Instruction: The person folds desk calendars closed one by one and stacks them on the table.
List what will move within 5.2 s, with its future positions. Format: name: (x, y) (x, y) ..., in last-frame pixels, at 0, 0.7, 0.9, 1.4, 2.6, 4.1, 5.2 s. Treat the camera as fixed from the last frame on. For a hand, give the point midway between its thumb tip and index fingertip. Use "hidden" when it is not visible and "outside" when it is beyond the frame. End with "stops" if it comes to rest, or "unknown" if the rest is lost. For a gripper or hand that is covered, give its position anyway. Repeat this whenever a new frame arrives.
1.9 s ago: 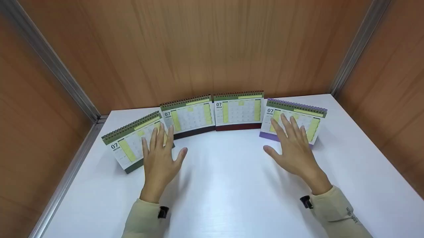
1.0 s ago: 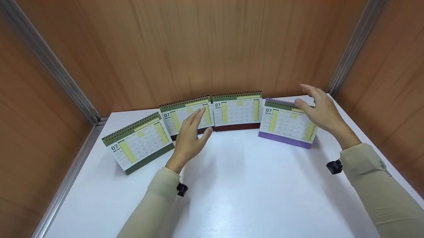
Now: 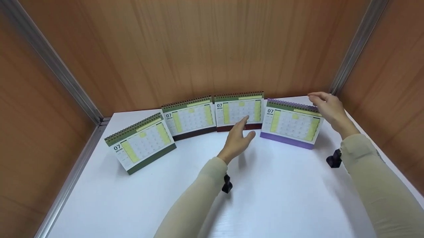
left hand: (249, 123) (263, 128) unknown
right hand: (306, 95) (310, 108) (310, 107) (319, 98) (327, 82) (326, 98) (315, 110)

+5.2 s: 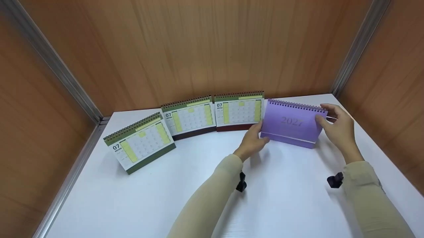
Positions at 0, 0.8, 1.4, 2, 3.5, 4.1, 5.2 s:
purple desk calendar: (292, 124) (292, 124) (293, 124) (294, 125) (251, 142) (239, 152) (235, 158)
left hand: (262, 129) (263, 128) (263, 129) (263, 129) (217, 140) (206, 144) (205, 148)
right hand: (316, 110) (317, 111) (318, 112) (319, 107) (275, 123) (260, 132) (254, 139)

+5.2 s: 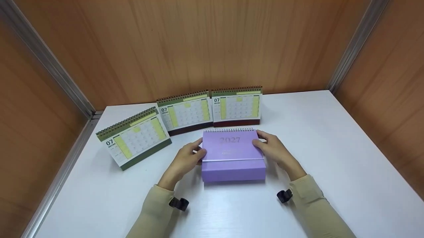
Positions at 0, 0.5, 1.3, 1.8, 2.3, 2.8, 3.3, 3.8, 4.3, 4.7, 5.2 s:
purple desk calendar: (233, 155) (232, 158) (233, 159) (233, 161) (233, 162) (231, 163) stops
left hand: (201, 144) (202, 147) (203, 149) (201, 145) (205, 139) (216, 145) (219, 148) (219, 152) unknown
right hand: (251, 135) (250, 139) (250, 141) (250, 136) (240, 138) (232, 143) (232, 147) (232, 151) stops

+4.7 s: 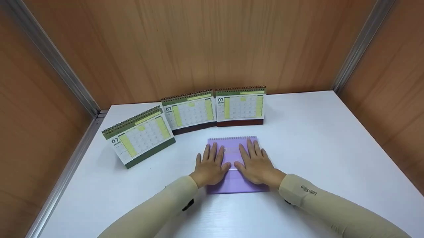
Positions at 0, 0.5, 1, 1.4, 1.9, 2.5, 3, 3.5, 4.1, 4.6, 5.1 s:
purple desk calendar: (236, 165) (236, 165) (236, 165) (236, 165) (237, 165) (236, 165) (239, 163) (258, 158) (279, 153) (287, 151) (294, 151)
right hand: (235, 154) (235, 154) (235, 154) (235, 154) (246, 143) (255, 147) (255, 147) (272, 144) (292, 141) (301, 139) unknown

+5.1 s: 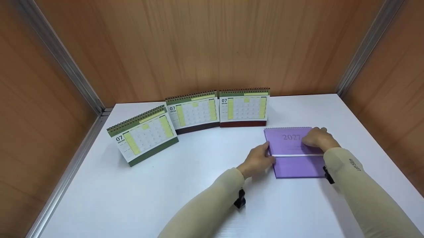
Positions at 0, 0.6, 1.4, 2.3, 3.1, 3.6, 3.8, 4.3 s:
left hand: (269, 149) (274, 151) (274, 151) (221, 114) stops

